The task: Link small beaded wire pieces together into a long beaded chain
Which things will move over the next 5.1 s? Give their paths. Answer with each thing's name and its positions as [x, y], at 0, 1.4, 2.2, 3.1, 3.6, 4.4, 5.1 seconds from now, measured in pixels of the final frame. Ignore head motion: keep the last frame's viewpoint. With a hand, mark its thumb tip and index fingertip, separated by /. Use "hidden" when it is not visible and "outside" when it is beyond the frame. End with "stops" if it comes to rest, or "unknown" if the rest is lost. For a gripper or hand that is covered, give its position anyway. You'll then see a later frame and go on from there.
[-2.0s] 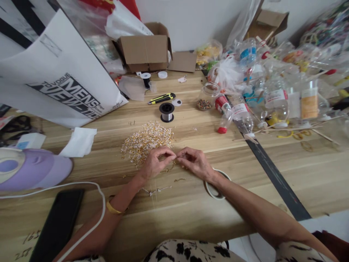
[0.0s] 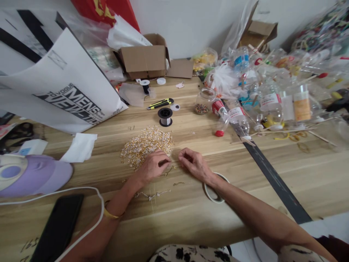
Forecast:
gold beaded wire chain: [173, 167] [176, 172] [170, 174] [168, 175] [163, 177] [164, 176] [165, 175]
left hand: [171, 161]/[171, 164] [174, 174]/[172, 179] [167, 159]/[167, 161] [164, 153]/[164, 155] [157, 149]/[158, 151] [164, 159]/[163, 162] [164, 159]/[163, 162]
right hand: [180, 158]/[180, 160] [180, 159]/[180, 161] [179, 161]/[179, 163] [180, 159]/[179, 161] [175, 167]/[174, 170] [174, 162]/[175, 164] [171, 161]/[172, 164]

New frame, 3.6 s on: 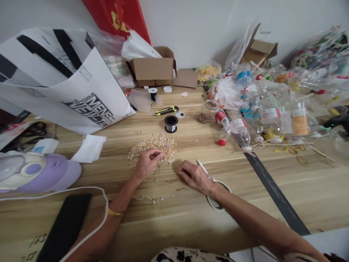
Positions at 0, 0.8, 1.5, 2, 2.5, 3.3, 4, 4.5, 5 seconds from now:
left hand: [164, 154]/[164, 156] [169, 164]/[168, 167] [169, 164]/[167, 167] [168, 164]/[168, 166] [165, 161]/[168, 162] [164, 159]/[168, 159] stops
right hand: [180, 172]/[179, 175] [179, 168]/[179, 170] [176, 166]/[177, 169] [177, 166]/[177, 168] [175, 166]/[173, 169] [171, 164]/[172, 166] [174, 164]/[173, 165] stops

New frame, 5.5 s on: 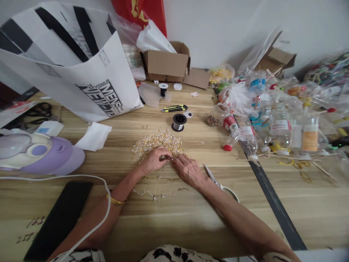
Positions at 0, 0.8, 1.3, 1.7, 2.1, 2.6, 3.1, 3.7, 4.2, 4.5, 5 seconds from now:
left hand: [169, 159]/[172, 160] [174, 160]/[172, 163] [174, 161]/[173, 163] [174, 161]/[173, 163] [172, 159]/[172, 162] [164, 148]/[163, 150] [163, 148]/[162, 151] [163, 149]/[163, 151] [161, 156]/[159, 160] stops

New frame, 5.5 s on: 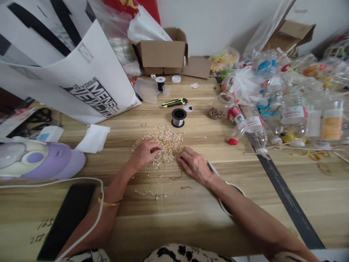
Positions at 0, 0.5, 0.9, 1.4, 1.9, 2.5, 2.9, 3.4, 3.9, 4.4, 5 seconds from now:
left hand: [160, 150]/[162, 151] [161, 153]/[160, 156] [164, 155]/[164, 158] [166, 155]/[167, 156] [164, 155]/[165, 156] [168, 154]/[173, 155] [164, 149]/[166, 150] [160, 148]/[162, 150] [155, 155]/[155, 158] [158, 149]/[162, 148] [164, 152]/[164, 154]

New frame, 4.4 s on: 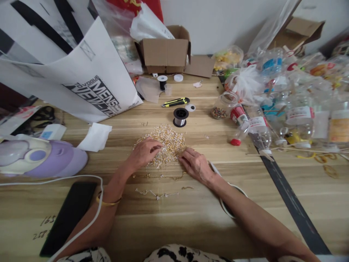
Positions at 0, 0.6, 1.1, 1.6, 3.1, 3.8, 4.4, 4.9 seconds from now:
left hand: [159, 148]/[163, 148] [166, 151]/[166, 153] [176, 158]/[176, 161] [175, 157]/[175, 160] [176, 159]/[175, 163] [175, 159]/[175, 163] [172, 161]/[169, 166] [170, 160]/[168, 166]

